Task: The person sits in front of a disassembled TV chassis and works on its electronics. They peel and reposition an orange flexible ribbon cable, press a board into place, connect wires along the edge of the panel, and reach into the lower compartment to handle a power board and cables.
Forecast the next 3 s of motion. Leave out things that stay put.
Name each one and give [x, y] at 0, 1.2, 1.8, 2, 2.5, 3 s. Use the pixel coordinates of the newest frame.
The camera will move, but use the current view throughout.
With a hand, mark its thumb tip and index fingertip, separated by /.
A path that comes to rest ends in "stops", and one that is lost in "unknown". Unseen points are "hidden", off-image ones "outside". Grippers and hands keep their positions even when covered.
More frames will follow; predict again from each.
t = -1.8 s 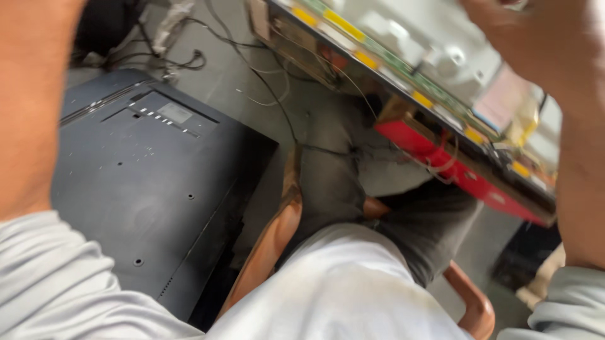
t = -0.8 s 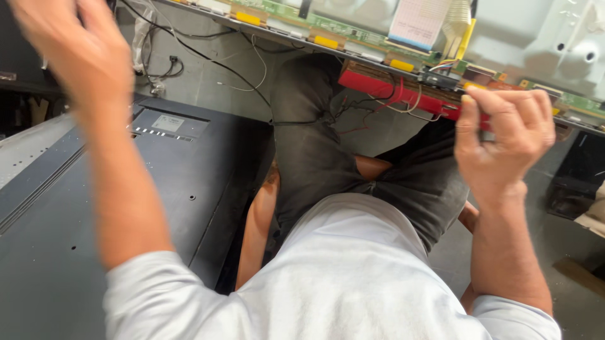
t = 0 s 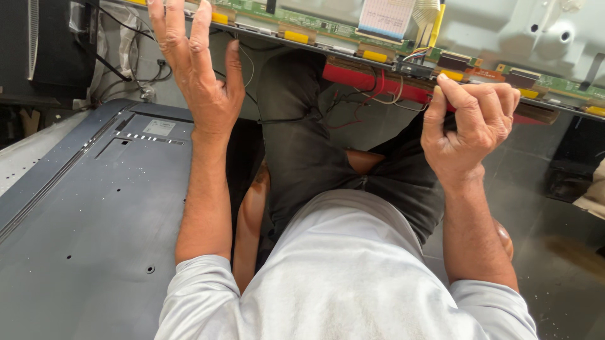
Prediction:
TV chassis with grey metal back: [416, 26] [413, 26] [412, 27] [412, 29] [416, 32] [437, 27]
left hand: [236, 38]/[205, 6] [229, 32]/[205, 9] [219, 35]/[198, 11] [216, 33]/[194, 12] [209, 35]/[182, 16] [214, 36]/[194, 19]
right hand: [439, 88]/[439, 80] [433, 91]/[436, 81] [413, 112]/[470, 75] [445, 109]/[520, 85] [455, 108]/[527, 83] [483, 115]/[562, 92]

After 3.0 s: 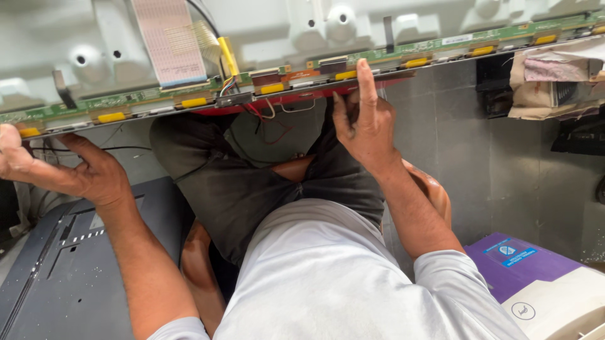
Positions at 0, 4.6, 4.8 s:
TV chassis with grey metal back: [246, 47] outside [359, 28]
right hand: [339, 97]/[369, 62] [561, 46]/[602, 29] [548, 48]/[551, 47]

